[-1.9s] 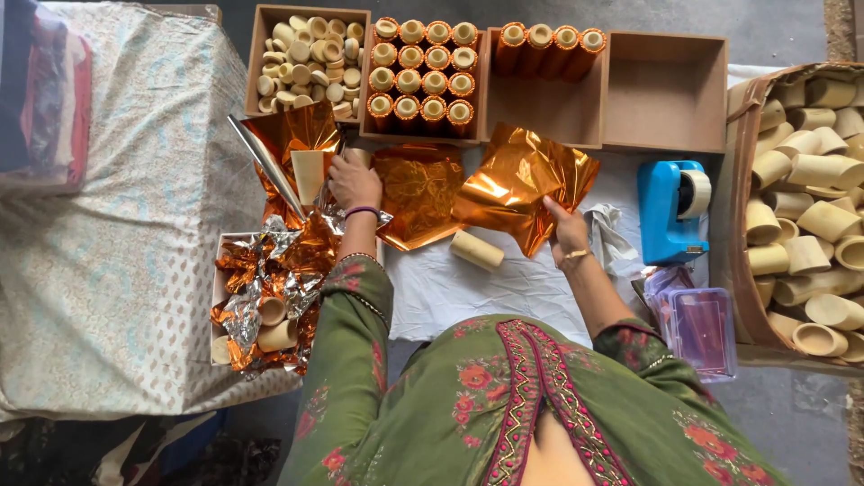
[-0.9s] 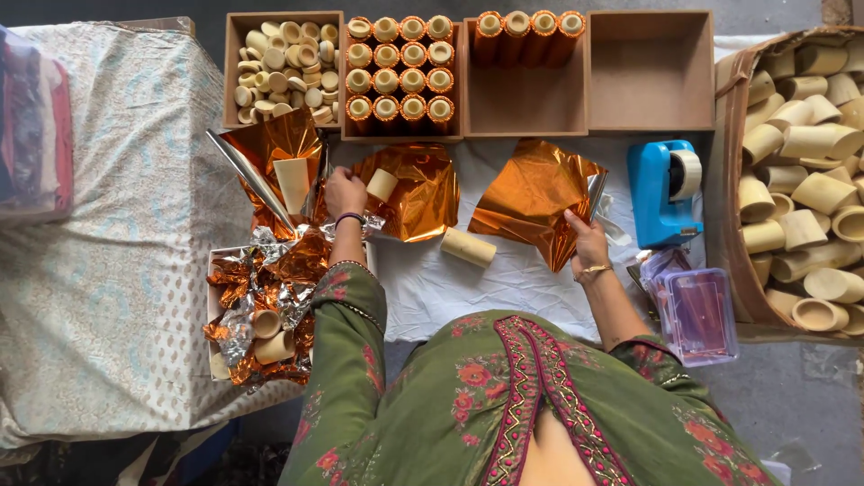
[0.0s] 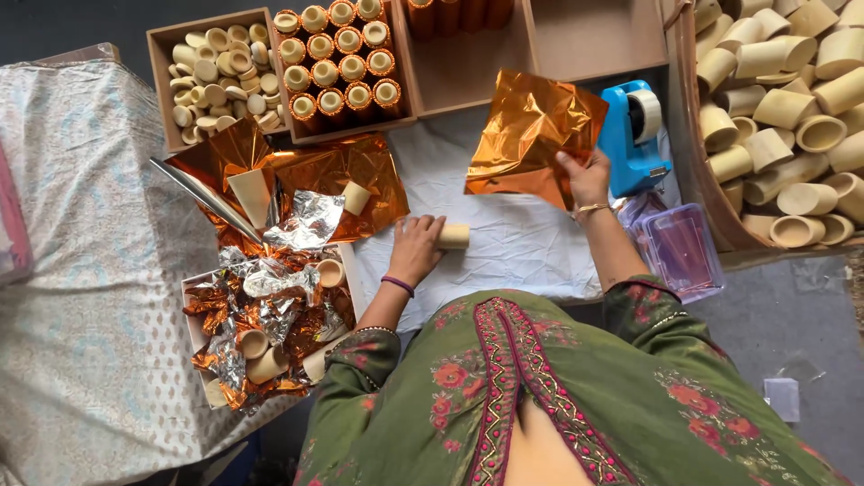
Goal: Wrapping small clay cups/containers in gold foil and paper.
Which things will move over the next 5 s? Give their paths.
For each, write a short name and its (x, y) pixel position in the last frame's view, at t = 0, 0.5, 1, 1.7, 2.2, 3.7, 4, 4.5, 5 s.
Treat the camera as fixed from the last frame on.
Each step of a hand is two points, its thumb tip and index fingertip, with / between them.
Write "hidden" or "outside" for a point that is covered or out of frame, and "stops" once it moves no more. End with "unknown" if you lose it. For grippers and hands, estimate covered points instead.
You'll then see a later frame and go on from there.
gold foil wrapping sheet with silver back: (535, 138) (482, 174) (502, 169) (476, 170) (468, 165) (472, 167) (478, 172) stops
long cream cylindrical container: (445, 236) (410, 219) (464, 213) (466, 205) (466, 198) (462, 208) (455, 213) (450, 208) (456, 206)
left hand: (445, 252)/(446, 216) (425, 232)/(408, 226) (467, 231)/(452, 209) (471, 220)/(458, 198) (449, 241)/(433, 195) (451, 248)/(426, 186) (449, 248)/(423, 183) (447, 248)/(424, 185) (446, 248)/(428, 193)
right hand: (558, 153)/(566, 141) (502, 222)/(480, 208) (469, 248)/(483, 194) (480, 239)/(486, 210) (481, 219)/(472, 188) (460, 213)/(468, 186) (458, 224)/(462, 194) (462, 222)/(458, 199) (480, 218)/(467, 191)

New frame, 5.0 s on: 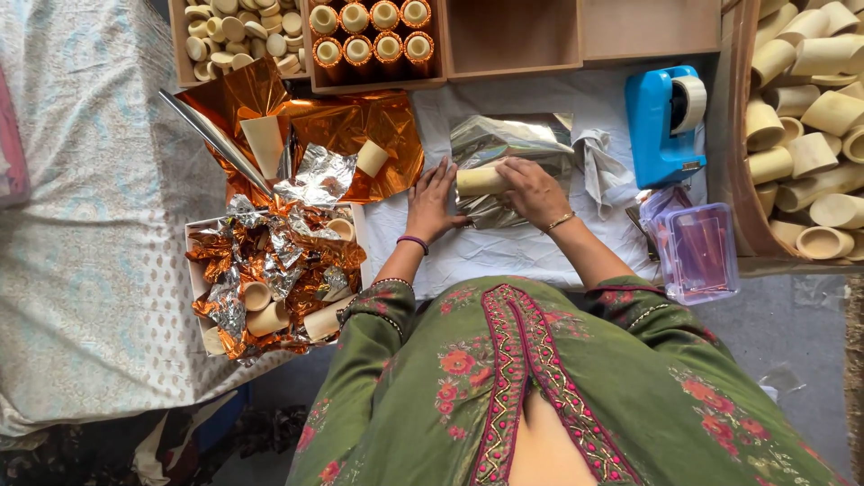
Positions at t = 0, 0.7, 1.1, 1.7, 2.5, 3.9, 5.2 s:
gold foil wrapping sheet with silver back: (513, 151) (509, 145) (509, 140) (508, 148) (508, 143) (498, 143) (504, 138)
long cream cylindrical container: (485, 181) (484, 181) (493, 165) hidden hidden hidden hidden
left hand: (467, 223)/(455, 163) (480, 235)/(474, 189) (471, 174)/(471, 166) (469, 165)/(468, 149) (473, 187)/(474, 164) (477, 172)/(462, 152) (475, 165)/(468, 143)
right hand: (508, 196)/(498, 166) (505, 195)/(496, 165) (509, 181)/(513, 146) (495, 184)/(488, 167) (495, 180)/(488, 162) (494, 166)/(484, 134) (491, 162)/(482, 128)

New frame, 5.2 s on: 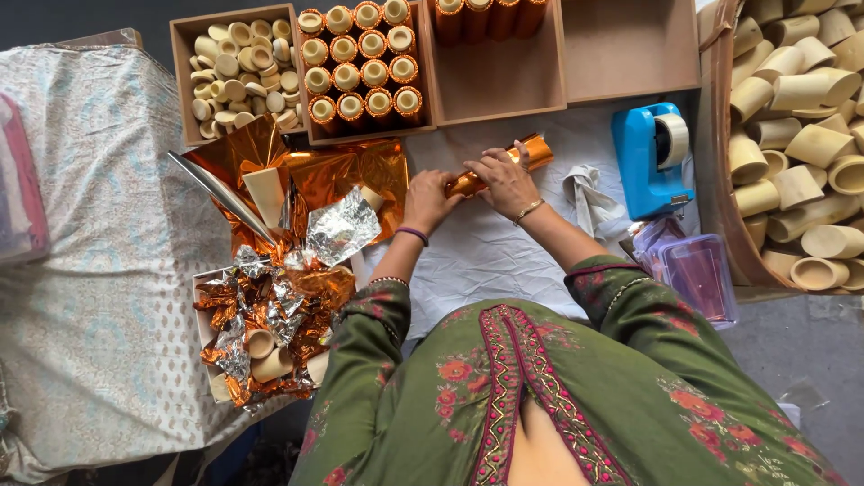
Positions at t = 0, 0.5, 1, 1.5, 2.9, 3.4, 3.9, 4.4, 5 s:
left hand: (462, 198)/(455, 178) (462, 207)/(461, 191) (459, 204)/(456, 188) (458, 202)/(457, 189) (458, 198)/(456, 185) (458, 198)/(456, 183) (458, 198)/(456, 184) (458, 196)/(455, 184) (451, 198)/(445, 162)
right hand: (478, 194)/(467, 164) (482, 200)/(473, 180) (482, 194)/(474, 188) (622, 166)/(624, 162) (663, 189)/(682, 180) (675, 192)/(690, 182) (673, 195)/(690, 184) (685, 199)/(685, 197) (468, 198)/(458, 161)

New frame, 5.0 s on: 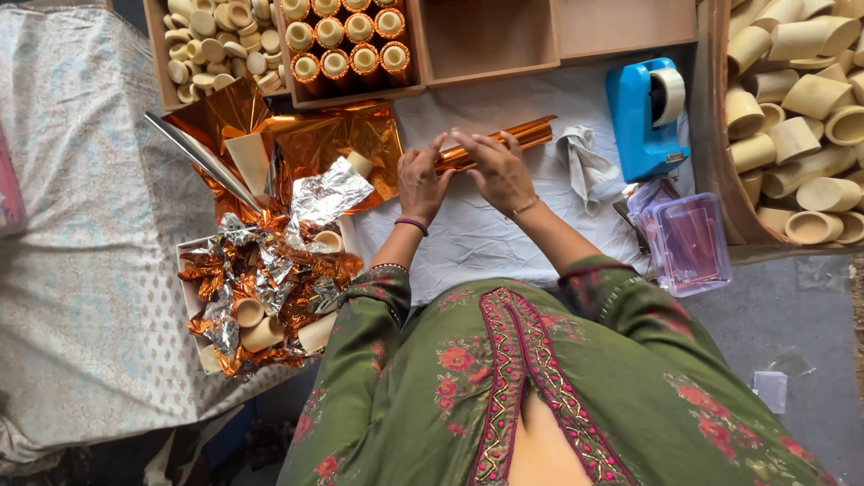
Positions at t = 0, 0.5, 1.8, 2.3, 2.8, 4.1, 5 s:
gold foil wrapping sheet with silver back: (491, 147) (486, 150) (488, 151) (490, 148) (491, 150) (500, 162) (489, 171)
left hand: (452, 172)/(445, 133) (444, 174)/(438, 158) (447, 176)/(440, 162) (447, 177)/(441, 162) (448, 177)/(440, 160) (479, 187)/(478, 159) (475, 164)/(470, 162)
right hand: (470, 172)/(460, 131) (461, 166)/(453, 144) (446, 156)/(464, 133) (455, 156)/(478, 130) (467, 182)/(456, 148) (486, 188)/(495, 161) (483, 189)/(485, 155)

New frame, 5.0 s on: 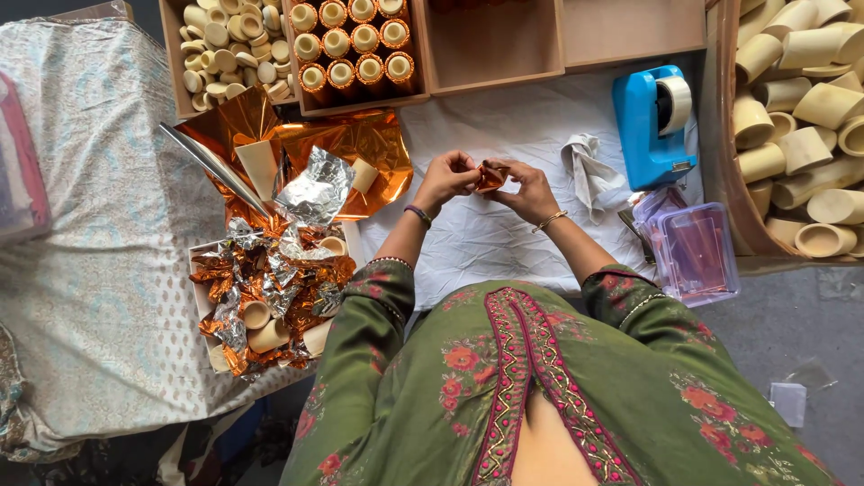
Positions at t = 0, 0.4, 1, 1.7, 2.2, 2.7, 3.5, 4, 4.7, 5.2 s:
left hand: (478, 170)/(473, 168) (477, 170)/(467, 171) (480, 170)/(470, 172) (479, 170)/(472, 171) (478, 175)/(469, 176) (487, 181)/(474, 173) (484, 168)/(477, 161) (483, 176)/(476, 161) (474, 168)/(473, 159) (462, 185)/(456, 168)
right hand: (485, 195)/(487, 162) (487, 183)/(483, 162) (494, 176)/(485, 163) (491, 167)/(489, 161) (492, 172)/(489, 164) (492, 170)/(491, 164) (488, 171)/(485, 163) (488, 178)/(481, 162) (486, 174)/(484, 160) (526, 166)/(525, 148)

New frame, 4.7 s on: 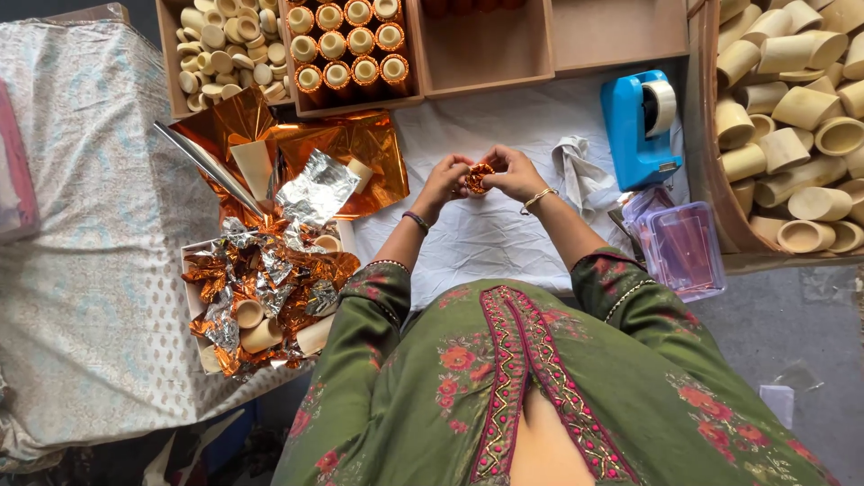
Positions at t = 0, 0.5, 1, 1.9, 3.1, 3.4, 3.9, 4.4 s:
gold foil wrapping sheet with silver back: (478, 178) (500, 174) (495, 186) (488, 185) (494, 172) (499, 178) (506, 182) (514, 186)
left hand: (472, 173)/(471, 164) (459, 190)/(454, 173) (465, 176)/(469, 182) (468, 196)/(477, 174) (496, 202)/(476, 160) (504, 211)/(481, 165) (510, 217)/(482, 170) (509, 236)/(480, 164)
right hand: (483, 179)/(481, 166) (522, 172)/(522, 154) (518, 187)/(511, 174) (520, 179)/(509, 166) (535, 174)/(533, 159) (542, 181)/(544, 165) (544, 196)/(548, 169) (549, 188)/(550, 178)

